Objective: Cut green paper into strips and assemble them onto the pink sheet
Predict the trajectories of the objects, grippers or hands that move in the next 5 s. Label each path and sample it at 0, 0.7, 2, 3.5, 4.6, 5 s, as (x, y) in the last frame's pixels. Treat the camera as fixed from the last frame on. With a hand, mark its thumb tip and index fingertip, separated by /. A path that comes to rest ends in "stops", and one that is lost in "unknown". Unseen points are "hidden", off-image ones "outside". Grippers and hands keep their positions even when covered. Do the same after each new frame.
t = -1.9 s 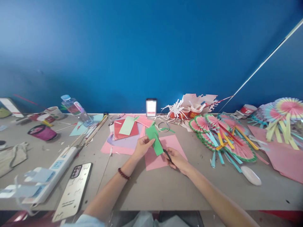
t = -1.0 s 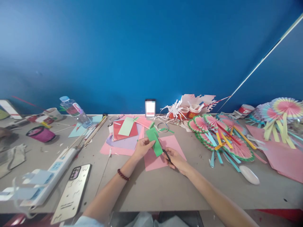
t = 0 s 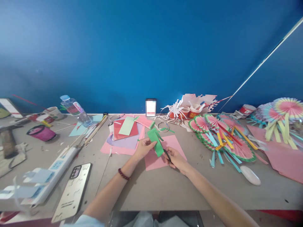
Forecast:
dark green paper piece: (155, 142) (156, 143) (157, 143) hidden (121, 127) (117, 126)

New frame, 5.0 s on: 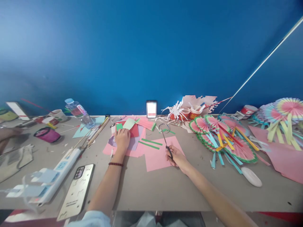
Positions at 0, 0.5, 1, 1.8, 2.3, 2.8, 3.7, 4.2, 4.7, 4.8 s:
black-handled scissors: (168, 148) (168, 147) (171, 148) (172, 146) (172, 146) (174, 144) (175, 144) (170, 147) stops
dark green paper piece: (119, 128) (120, 135) stops
pale green paper sheet: (129, 124) (136, 128) (162, 140) (155, 137) (157, 139) (158, 140) (161, 143) (159, 142) (159, 142) (154, 137)
left hand: (127, 132)/(129, 133) (132, 129)/(131, 130) (159, 144)/(155, 146) (161, 148)/(161, 141) (164, 153)/(164, 152) unknown
right hand: (163, 151)/(167, 151) (164, 150)/(167, 151) (165, 150)/(169, 146) (165, 146)/(169, 147) (165, 147)/(169, 147) (168, 144)/(172, 146) (169, 146)/(175, 143) (164, 151)/(170, 148) stops

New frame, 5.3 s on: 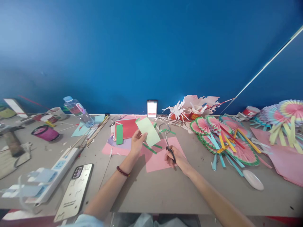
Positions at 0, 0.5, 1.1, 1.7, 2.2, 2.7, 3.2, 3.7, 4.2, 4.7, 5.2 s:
pale green paper sheet: (148, 132) (151, 126) (154, 129) stops
left hand: (148, 132)/(145, 130) (150, 127)/(147, 124) (153, 130)/(150, 127) stops

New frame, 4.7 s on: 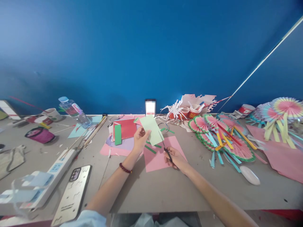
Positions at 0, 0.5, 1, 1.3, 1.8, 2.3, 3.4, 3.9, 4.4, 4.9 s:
pale green paper sheet: (152, 130) (152, 130) (151, 130) (152, 130) (152, 130) (152, 130) (154, 132) (154, 132) (156, 134) (156, 135)
left hand: (151, 130)/(148, 128) (151, 130)/(148, 128) (151, 130)/(148, 128) (151, 130)/(148, 128) (152, 130)/(148, 128) (152, 131)/(148, 128) (153, 133)/(150, 130) (154, 133)/(151, 129) (156, 135)/(154, 131) (157, 136)/(154, 131)

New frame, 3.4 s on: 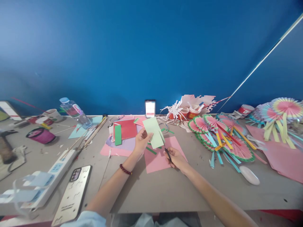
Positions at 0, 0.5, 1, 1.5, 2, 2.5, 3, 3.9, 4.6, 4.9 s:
pale green paper sheet: (153, 132) (153, 132) (155, 134) (156, 135) (156, 135) (158, 138) stops
left hand: (153, 133)/(150, 131) (153, 133)/(150, 130) (156, 135)/(153, 131) (156, 136)/(154, 132) (156, 136)/(154, 132) (159, 138)/(157, 134) (159, 139)/(157, 135) (161, 141)/(160, 138) (161, 142)/(160, 138) (162, 143)/(161, 141)

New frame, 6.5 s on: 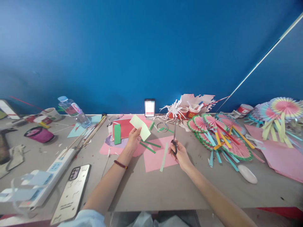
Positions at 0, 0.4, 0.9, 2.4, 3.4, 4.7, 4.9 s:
black-handled scissors: (174, 142) (169, 145) (172, 141) (170, 126) (160, 133) (162, 141) (162, 142)
pale green paper sheet: (141, 127) (145, 129) (146, 133) (144, 133) (151, 129) (142, 124) (143, 124)
left hand: (142, 127)/(142, 125) (146, 129)/(145, 127) (146, 133)/(145, 135) (146, 133)/(143, 136) (153, 135)/(151, 134) (144, 129)/(138, 126) (144, 129)/(139, 126)
right hand: (170, 143)/(172, 147) (164, 147)/(167, 150) (165, 144)/(170, 141) (167, 128)/(171, 126) (156, 139)/(161, 135) unknown

